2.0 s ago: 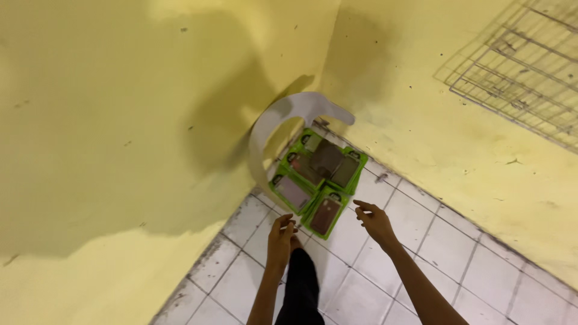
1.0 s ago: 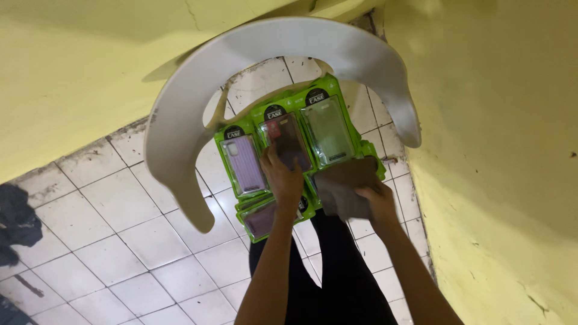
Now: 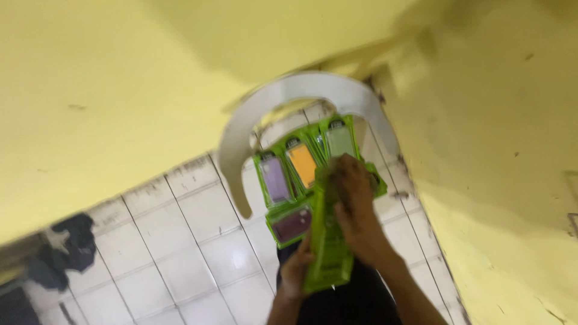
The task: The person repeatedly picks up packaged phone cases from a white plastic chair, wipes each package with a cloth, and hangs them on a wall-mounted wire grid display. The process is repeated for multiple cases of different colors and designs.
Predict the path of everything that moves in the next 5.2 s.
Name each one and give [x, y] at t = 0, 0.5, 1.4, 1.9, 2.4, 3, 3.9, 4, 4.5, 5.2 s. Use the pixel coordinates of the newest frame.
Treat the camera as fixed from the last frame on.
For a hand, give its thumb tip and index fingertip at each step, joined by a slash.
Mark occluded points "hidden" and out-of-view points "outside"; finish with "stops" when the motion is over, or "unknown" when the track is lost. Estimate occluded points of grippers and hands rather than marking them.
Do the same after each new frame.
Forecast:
gray-brown wiping cloth: [338, 181] outside hidden hidden outside outside [328, 180] [335, 182] outside outside
packaged dark phone case with red trim: [329, 237] [264, 181] [303, 222] [243, 190] [255, 210] [281, 241] [314, 246] [319, 246] [283, 262] outside
left hand: [306, 254]/[319, 217] [161, 297]/[210, 259] outside/[259, 290] outside [186, 319]/[218, 270] [259, 268]/[260, 244] [295, 245]/[294, 235] [296, 252]/[294, 241] outside outside
right hand: [340, 208]/[347, 174] outside outside outside outside/[300, 324] [335, 271]/[328, 253] [345, 190]/[351, 172] [349, 193]/[353, 174] [273, 317]/[288, 312] outside

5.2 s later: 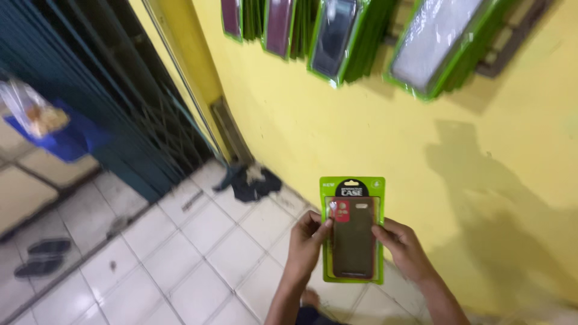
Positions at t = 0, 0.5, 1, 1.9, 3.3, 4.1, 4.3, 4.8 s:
packaged dark phone case with red trim: [352, 230] [411, 21] outside hidden hidden hidden hidden hidden
left hand: [332, 226]/[329, 230] [371, 48]/outside unknown
right hand: [376, 231]/[368, 235] [452, 32]/outside unknown

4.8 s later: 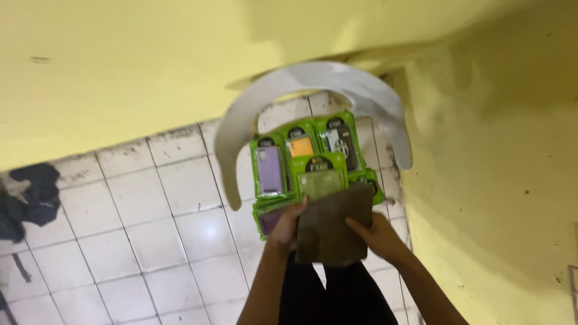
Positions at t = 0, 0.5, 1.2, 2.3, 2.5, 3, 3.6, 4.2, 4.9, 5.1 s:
gray-brown wiping cloth: [332, 226] [354, 263] outside outside outside outside [345, 212] [322, 187] [338, 180] [338, 180]
packaged mint green phone case: [322, 191] [326, 212] [268, 207] [296, 250] [312, 253] [250, 223] [288, 250] [289, 261] [280, 294] outside
left hand: [306, 196]/[318, 194] [288, 246]/[301, 221] [202, 301]/[250, 266] [225, 310]/[280, 302] [253, 309]/[308, 293] [159, 309]/[233, 264] [268, 291]/[250, 250] [281, 274]/[279, 263] [271, 323]/[264, 302] outside
right hand: [348, 223]/[347, 221] [387, 267]/[376, 256] outside outside outside outside [352, 222]/[343, 206] [329, 197]/[332, 187] [291, 271]/[282, 269] [236, 316]/[252, 310]

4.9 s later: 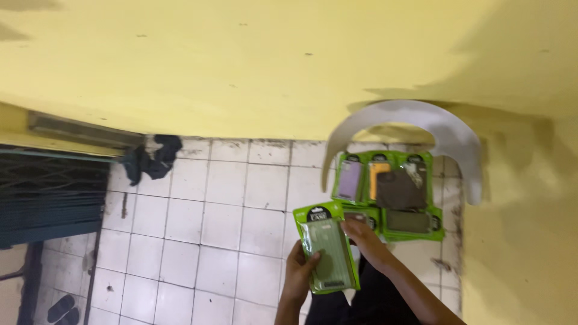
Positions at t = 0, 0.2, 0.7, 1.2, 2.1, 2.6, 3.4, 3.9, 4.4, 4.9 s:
packaged mint green phone case: [326, 248] [295, 271] [155, 291] [25, 255] hidden hidden hidden hidden hidden hidden
left hand: [319, 254]/[316, 240] [287, 277]/[284, 259] [143, 283]/[154, 285] [12, 259]/[24, 258] unknown
right hand: [345, 223]/[336, 225] [298, 234]/[306, 241] [150, 257]/[156, 258] [23, 226]/[33, 222] unknown

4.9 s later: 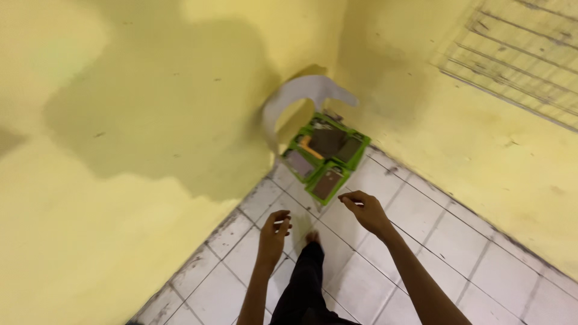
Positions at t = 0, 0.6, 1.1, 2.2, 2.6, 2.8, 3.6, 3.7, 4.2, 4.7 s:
gray-brown wiping cloth: [327, 143] [327, 143] [312, 132] [355, 96] [319, 75] [346, 91] [357, 82] [367, 84] [340, 51] [348, 115]
packaged lavender phone case: [299, 163] [299, 163] [299, 163] [317, 131] [320, 103] [313, 91] [328, 90] [331, 92] [386, 98] [345, 157]
left hand: [286, 221]/[287, 213] [312, 133]/[311, 132] [310, 143]/[305, 141] [319, 125]/[306, 128] [322, 102]/[325, 95] [315, 97]/[321, 85] [326, 78]/[320, 64] [323, 79]/[321, 63] [375, 87]/[344, 92] [340, 148]/[337, 151]
right hand: [344, 200]/[341, 197] [351, 133]/[350, 132] [319, 119]/[317, 106] [358, 84]/[352, 86] [336, 90]/[320, 73] [360, 98]/[342, 85] [372, 104]/[350, 88] [377, 112]/[355, 91] [359, 50]/[345, 63] [345, 108]/[343, 113]

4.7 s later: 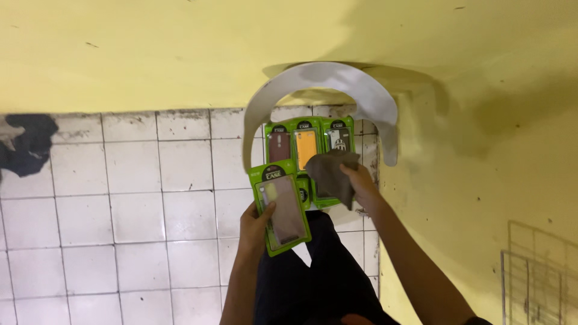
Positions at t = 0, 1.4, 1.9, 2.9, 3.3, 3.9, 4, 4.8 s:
gray-brown wiping cloth: [332, 176] [305, 177] stops
packaged lavender phone case: [281, 208] outside outside hidden hidden hidden hidden hidden
left hand: [274, 205]/[274, 199] [132, 324]/[130, 304] outside unknown
right hand: [342, 164]/[339, 162] [136, 288]/[140, 287] outside unknown

